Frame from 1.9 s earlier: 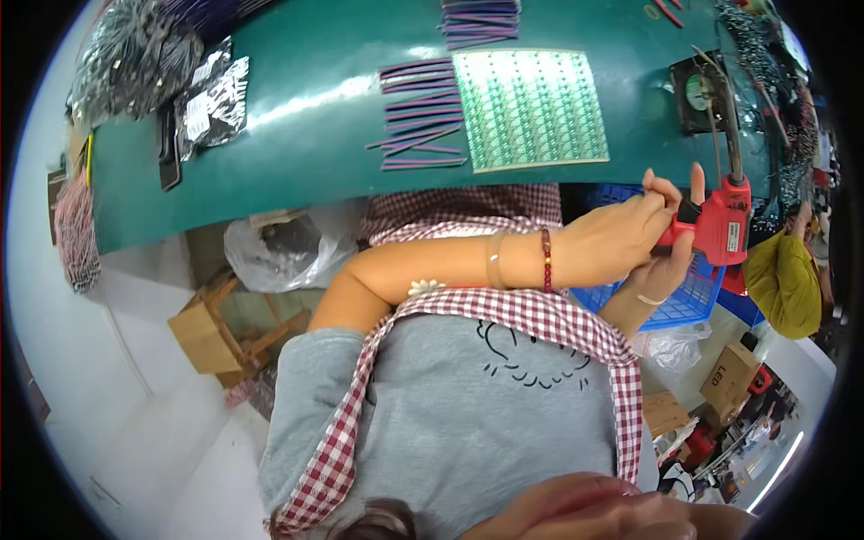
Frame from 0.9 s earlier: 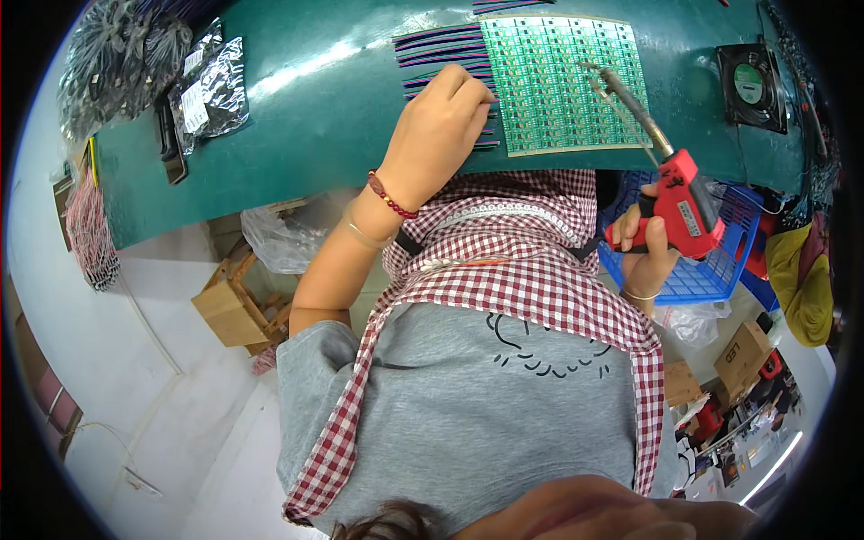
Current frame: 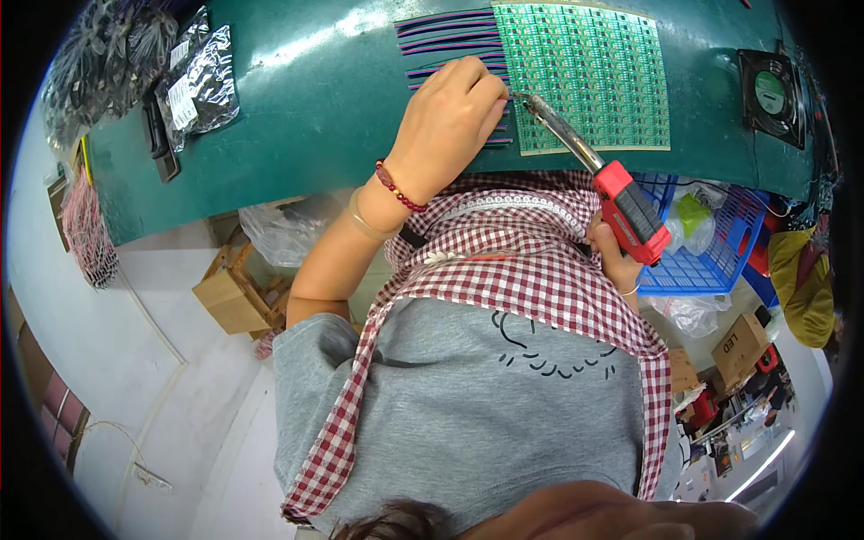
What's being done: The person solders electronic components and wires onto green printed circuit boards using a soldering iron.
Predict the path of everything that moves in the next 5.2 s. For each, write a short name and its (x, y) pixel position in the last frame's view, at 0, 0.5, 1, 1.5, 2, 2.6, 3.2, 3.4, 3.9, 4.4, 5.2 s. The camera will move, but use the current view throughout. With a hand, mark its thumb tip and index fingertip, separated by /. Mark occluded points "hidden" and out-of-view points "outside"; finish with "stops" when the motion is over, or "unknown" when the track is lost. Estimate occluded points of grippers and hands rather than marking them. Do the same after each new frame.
red soldering gun: (621, 198) (625, 205) (643, 209) (627, 202) (643, 204) (633, 204) (636, 212) (631, 211) (633, 213) (635, 214) (650, 221)
right hand: (588, 231)/(593, 213) (591, 233)/(593, 219) (603, 241)/(602, 225) (595, 233)/(598, 217) (620, 240)/(618, 205) (603, 239)/(602, 226) (600, 242)/(601, 227) (597, 241)/(599, 226) (598, 244)/(604, 227) (596, 245)/(600, 229) (615, 246)/(620, 218)

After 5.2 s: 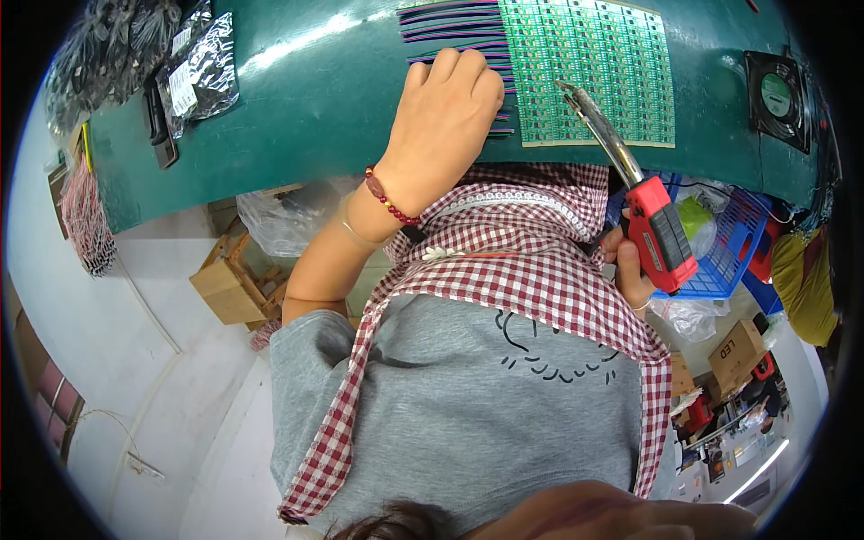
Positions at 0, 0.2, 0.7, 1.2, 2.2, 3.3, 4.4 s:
red soldering gun: (653, 219) (650, 218) (629, 209) (632, 212) (634, 215) (641, 219) (657, 224)
right hand: (617, 243)/(622, 215) (614, 242)/(613, 232) (596, 239)/(594, 228) (598, 242)/(598, 228) (595, 245)/(599, 229) (600, 247)/(605, 229) (623, 249)/(629, 213)

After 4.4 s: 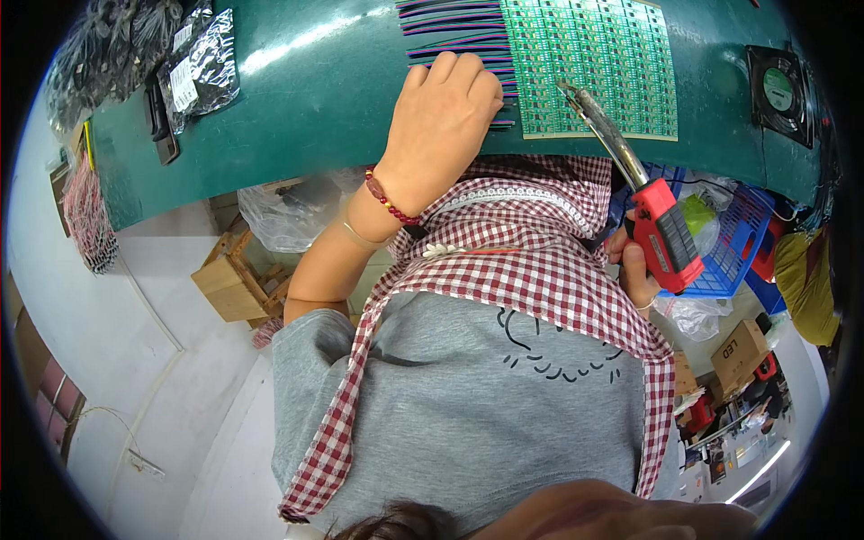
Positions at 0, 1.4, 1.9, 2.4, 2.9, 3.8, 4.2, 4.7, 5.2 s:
red soldering gun: (660, 220) (635, 218) (640, 221) (638, 221) (639, 220) (636, 222) (640, 223) (644, 220) (650, 224)
right hand: (626, 246)/(632, 209) (600, 246)/(604, 230) (601, 247)/(605, 229) (601, 247)/(608, 230) (599, 247)/(607, 230) (601, 251)/(607, 232) (599, 251)/(608, 230) (607, 250)/(616, 223) (612, 251)/(616, 227)

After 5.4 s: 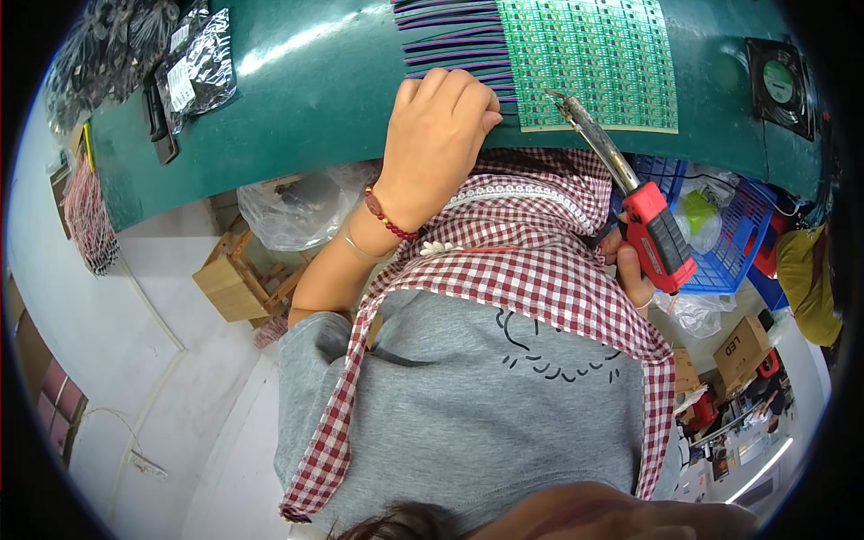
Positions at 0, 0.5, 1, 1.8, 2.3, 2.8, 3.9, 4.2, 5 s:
red soldering gun: (652, 221) (658, 220) (690, 217) (635, 213) (640, 221) (632, 219) (634, 225) (631, 225) (664, 224)
short multicolored ribbon wire: hidden hidden (531, 72) (516, 109) (516, 109) (516, 109) (517, 110) hidden hidden
short multicolored ribbon wire: hidden (499, 75) (532, 70) (501, 73) (501, 73) (501, 73) (501, 73) (501, 73) (527, 74)
left hand: (491, 118)/(487, 111) (491, 86)/(492, 76) (519, 63)/(515, 58) (505, 110)/(501, 106) stops
right hand: (615, 247)/(617, 225) (621, 245)/(626, 215) (658, 238)/(656, 202) (603, 241)/(603, 233) (605, 249)/(602, 236) (598, 248)/(601, 231) (597, 253)/(605, 236) (595, 252)/(603, 236) (630, 250)/(635, 207)

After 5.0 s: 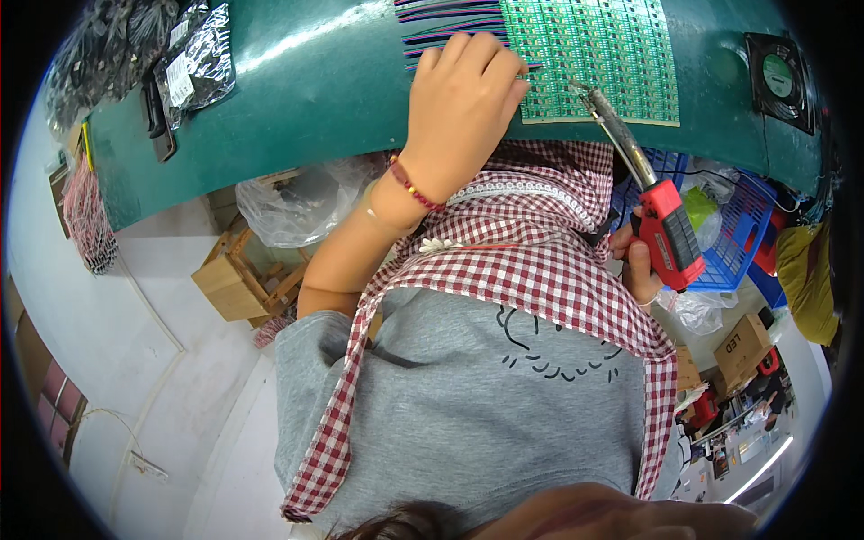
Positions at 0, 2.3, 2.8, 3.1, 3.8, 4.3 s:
red soldering gun: (666, 219) (633, 222) (634, 225) (640, 227) (645, 225) (720, 208)
short multicolored ribbon wire: (528, 69) (517, 112) stops
left hand: (520, 88)/(516, 79) (506, 114)/(503, 110) unknown
right hand: (632, 246)/(637, 202) (597, 251)/(606, 233) (600, 253)/(607, 236) (601, 257)/(605, 241) (610, 250)/(611, 240) (697, 229)/(685, 187)

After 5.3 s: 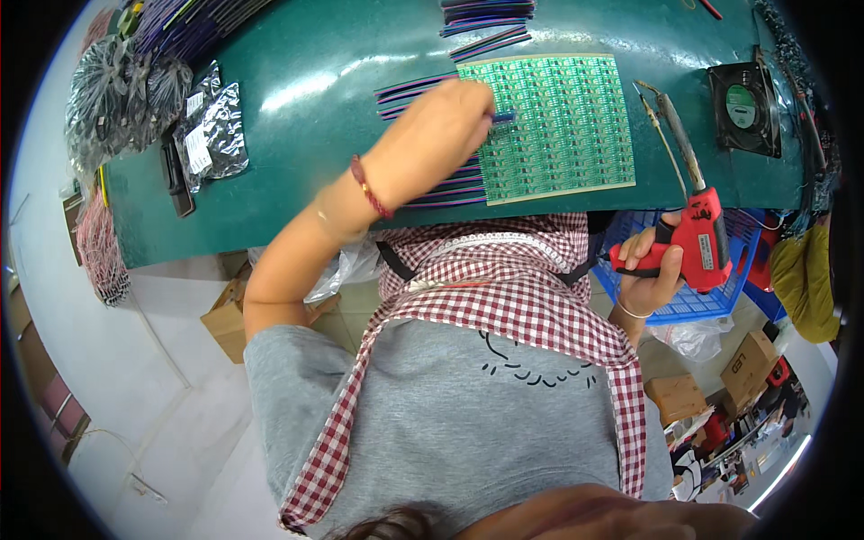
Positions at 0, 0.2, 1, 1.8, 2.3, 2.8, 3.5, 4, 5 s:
red soldering gun: (703, 227) (701, 216) (639, 176) (629, 179) (626, 188) (696, 192) (638, 156) (642, 164) (651, 189)
small bunch of ribbon wires: (499, 120) (491, 145) (474, 149) stops
short multicolored ribbon wire: hidden hidden (492, 78) (504, 86) (505, 91) (507, 133) (529, 207) (528, 208) (495, 89)
left hand: (486, 122)/(482, 111) (482, 145)/(471, 132) (483, 81)/(479, 73) (496, 93)/(490, 88) (495, 98)/(491, 93) (531, 131)/(526, 128) (552, 207)/(549, 209) (556, 209)/(549, 206) (488, 95)/(486, 85)
right hand: (680, 250)/(669, 212) (681, 238)/(666, 200) (617, 209)/(607, 184) (604, 213)/(600, 194) (597, 226)/(596, 204) (655, 217)/(653, 184) (575, 206)/(583, 182) (577, 207)/(593, 176) (621, 218)/(620, 191)

